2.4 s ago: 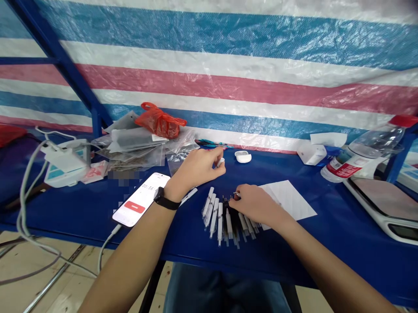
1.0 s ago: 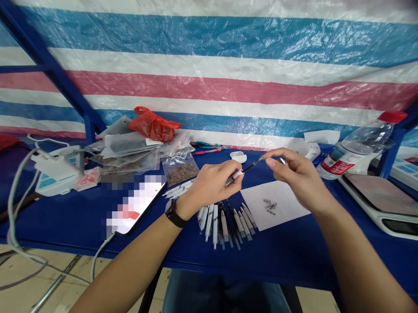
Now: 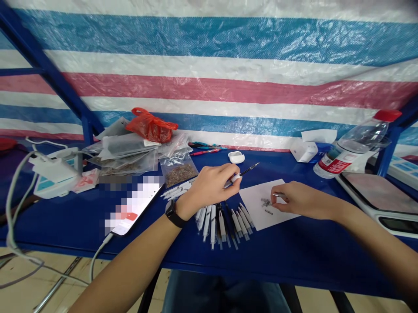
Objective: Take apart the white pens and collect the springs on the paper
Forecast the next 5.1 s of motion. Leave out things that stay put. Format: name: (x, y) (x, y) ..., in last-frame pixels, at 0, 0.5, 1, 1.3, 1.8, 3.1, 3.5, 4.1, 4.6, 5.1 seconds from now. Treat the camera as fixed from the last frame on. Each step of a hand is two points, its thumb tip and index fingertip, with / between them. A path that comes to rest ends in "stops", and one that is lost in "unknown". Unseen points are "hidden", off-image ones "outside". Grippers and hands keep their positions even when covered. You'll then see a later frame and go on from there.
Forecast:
white pen barrel: (234, 178) (252, 197) (258, 196) (258, 198) (256, 195) (256, 201) (256, 199) (250, 187) (244, 181) (245, 185)
black ink refill: (248, 170) (263, 187) (264, 185) (266, 187) (265, 185) (268, 192) (266, 192) hidden hidden hidden
grey pen grip section: (280, 196) (289, 163) (288, 165) (288, 166) (287, 167) (293, 170) (280, 176) (263, 183) (256, 178) (257, 183)
left hand: (237, 177)/(234, 179) (259, 200)/(253, 198) (264, 202)/(257, 200) (266, 203)/(259, 201) (264, 200)/(257, 197) (265, 205)/(256, 205) (263, 203)/(256, 203) (253, 187)/(251, 188) (248, 182)/(247, 179) (249, 186)/(247, 183)
right hand: (273, 206)/(278, 209) (274, 163)/(275, 171) (275, 164)/(274, 172) (275, 165)/(273, 172) (274, 166)/(275, 174) (307, 147)/(289, 165) (287, 158)/(270, 171) (260, 170)/(267, 197) (259, 173)/(264, 186) (261, 169)/(270, 194)

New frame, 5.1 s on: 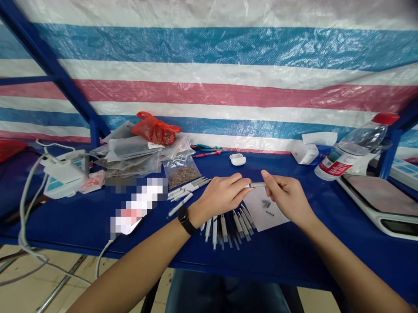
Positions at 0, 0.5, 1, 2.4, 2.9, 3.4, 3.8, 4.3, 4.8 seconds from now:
white pen barrel: (246, 186) (249, 189) (248, 186) (186, 201) (186, 201) (186, 201) hidden hidden hidden
grey pen grip section: (259, 184) (261, 188) (258, 184) (202, 191) (202, 191) (202, 191) hidden hidden hidden
white pen barrel: hidden hidden hidden hidden hidden hidden (191, 208) (194, 205) (222, 205)
black ink refill: hidden hidden hidden hidden hidden (220, 221) (220, 222) (238, 192) (250, 183)
right hand: (262, 171)/(271, 196) (261, 172)/(270, 199) (258, 174)/(268, 191) (261, 173)/(265, 187) (247, 186)/(255, 196) (227, 205)/(231, 213) (223, 207)/(230, 215) (242, 170)/(244, 180) (267, 169)/(270, 176)

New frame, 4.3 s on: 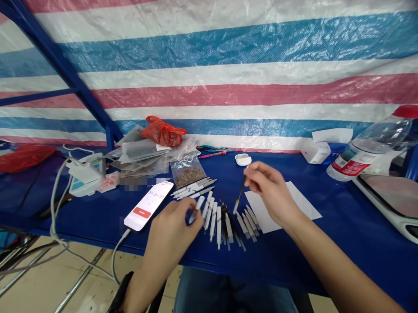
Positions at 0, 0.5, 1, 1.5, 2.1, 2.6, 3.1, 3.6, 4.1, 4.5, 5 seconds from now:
white pen barrel: (198, 205) (224, 206) (225, 193) (232, 166) (247, 184) (247, 187) (248, 187) (240, 178) (240, 179) (240, 181) (245, 186)
black ink refill: (240, 194) (252, 185) (239, 180) (243, 159) (261, 175) (263, 178) (263, 178) (252, 168) (253, 169) (255, 171) (259, 179)
grey pen grip section: hidden hidden hidden hidden hidden hidden hidden (253, 222) (251, 222) (280, 173) (282, 166)
small metal spring: hidden hidden hidden (273, 206) (273, 170) (273, 173) (271, 175) (257, 161) (259, 164) (260, 166) (266, 174)
left hand: (192, 210)/(194, 211) (216, 211)/(221, 210) (220, 197)/(226, 191) (230, 170)/(238, 163) (244, 185)/(254, 179) (246, 187)/(255, 182) (250, 189)/(257, 183) (241, 180)/(247, 174) (240, 180)/(247, 175) (241, 182)/(248, 176) (244, 187)/(253, 182)
right hand: (243, 172)/(247, 181) (267, 171)/(270, 178) (253, 179)/(252, 174) (269, 203)/(272, 205) (274, 172)/(276, 177) (278, 167)/(279, 171) (276, 168)/(277, 172) (250, 192)/(259, 197) (247, 214)/(254, 218) (279, 170)/(284, 172) (289, 161)/(291, 166)

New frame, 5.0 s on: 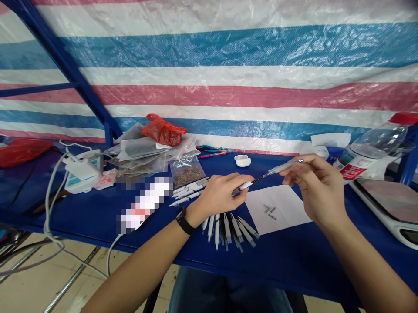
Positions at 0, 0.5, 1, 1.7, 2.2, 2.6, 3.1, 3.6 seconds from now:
white pen barrel: (244, 186) (246, 179) (253, 183) (243, 181) (242, 182) (246, 181) (249, 184) (198, 186)
grey pen grip section: (283, 167) (263, 174) (271, 181) (259, 179) (256, 183) (258, 180) (262, 183) (211, 183)
left hand: (244, 187)/(252, 182) (249, 182)/(251, 178) (253, 186)/(254, 180) (252, 184)/(244, 183) (253, 188)/(240, 186) (252, 185)/(243, 182) (253, 186)/(247, 181) (202, 186)/(200, 185)
right hand: (289, 162)/(291, 167) (267, 175)/(269, 176) (276, 164)/(278, 184) (265, 177)/(268, 183) (261, 177)/(268, 194) (260, 174)/(263, 187) (262, 169)/(278, 197) (244, 216)/(254, 223)

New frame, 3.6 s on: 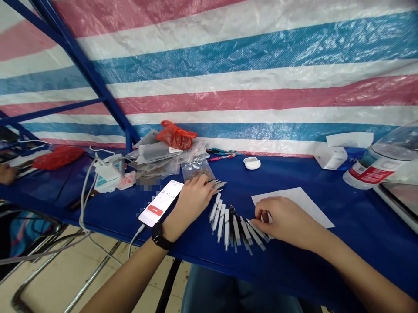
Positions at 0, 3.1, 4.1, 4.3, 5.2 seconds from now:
white pen barrel: hidden (261, 179) (240, 166) (241, 166) (244, 170)
grey pen grip section: (259, 230) hidden (239, 202) stops
left hand: (211, 188)/(209, 187) (253, 183)/(257, 184) (233, 169)/(238, 166) (234, 170)/(238, 168) (237, 173)/(241, 170)

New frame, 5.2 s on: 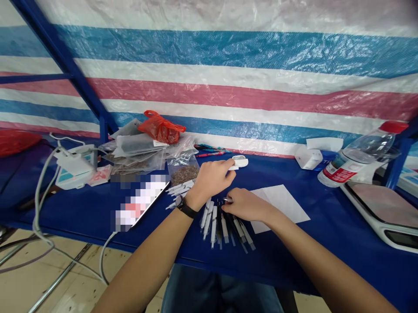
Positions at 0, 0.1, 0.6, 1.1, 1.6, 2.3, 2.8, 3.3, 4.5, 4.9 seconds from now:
white pen barrel: (233, 168) (233, 168) (237, 169) (247, 175) (245, 171) (246, 175) (249, 177) (251, 181) (250, 178) (343, 254)
black ink refill: (223, 217) (223, 217) (261, 164) (265, 164) (256, 163) (259, 168) (264, 169) (262, 170) (261, 167) hidden
grey pen grip section: (228, 200) (229, 197) (293, 153) (294, 160) (286, 178) (279, 195) (280, 195) (280, 186) (290, 169) (301, 174)
small metal spring: hidden hidden hidden hidden hidden (263, 208) (267, 206) (264, 189) hidden hidden
left hand: (226, 170)/(230, 168) (227, 170)/(230, 168) (238, 170)/(242, 163) (252, 176)/(256, 168) (253, 171)/(256, 172) (255, 177)/(257, 177) (258, 178)/(259, 182) (266, 183)/(248, 190) (262, 173)/(254, 183) (352, 263)/(321, 258)
right hand: (225, 209)/(234, 205) (225, 205)/(235, 202) (277, 148)/(284, 158) (278, 153)/(282, 162) (272, 171)/(273, 177) (264, 206)/(269, 208) (267, 206)/(273, 208) (260, 191)/(265, 194) (274, 168)/(286, 179) (285, 166)/(303, 180)

